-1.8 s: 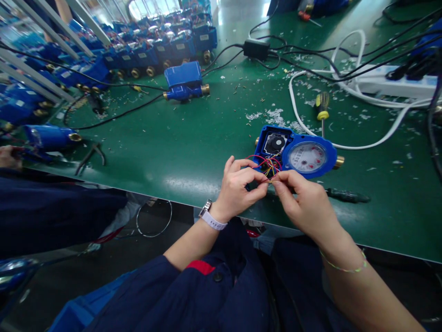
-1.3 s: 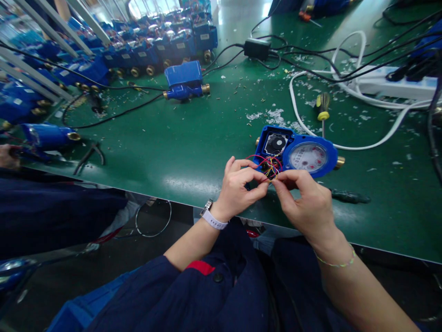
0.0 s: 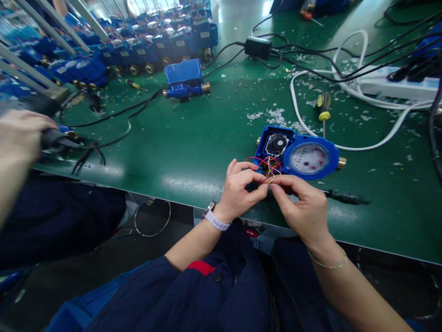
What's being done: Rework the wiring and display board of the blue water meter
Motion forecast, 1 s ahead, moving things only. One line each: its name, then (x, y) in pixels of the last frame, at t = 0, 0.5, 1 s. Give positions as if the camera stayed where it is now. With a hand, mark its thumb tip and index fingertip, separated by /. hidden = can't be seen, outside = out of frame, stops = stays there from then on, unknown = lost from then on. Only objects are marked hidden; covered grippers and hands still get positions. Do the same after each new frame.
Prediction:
right hand: (274, 184)/(270, 185) (273, 186)/(270, 184) (290, 178)/(299, 177)

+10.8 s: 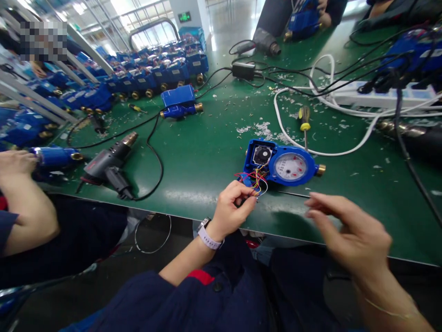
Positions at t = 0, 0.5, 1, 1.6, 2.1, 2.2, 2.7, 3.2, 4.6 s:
left hand: (255, 197)/(257, 197) (256, 198)/(254, 201) (256, 198)/(251, 204) (254, 198)/(251, 205) (254, 199)/(252, 204) (254, 198)/(252, 204) (254, 197)/(252, 205) (255, 197)/(253, 203) (251, 197)/(252, 200)
right hand: (314, 208)/(313, 194) (262, 195)/(257, 190) (259, 199)/(253, 197) stops

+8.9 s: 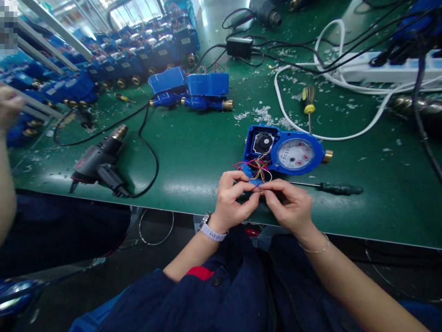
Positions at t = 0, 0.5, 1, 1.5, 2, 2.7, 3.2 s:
right hand: (266, 191)/(260, 191) (261, 196)/(272, 190) (260, 193)/(272, 189) (261, 195)/(272, 192) (263, 194)/(273, 196) (264, 195)/(273, 195) (263, 192)/(263, 191)

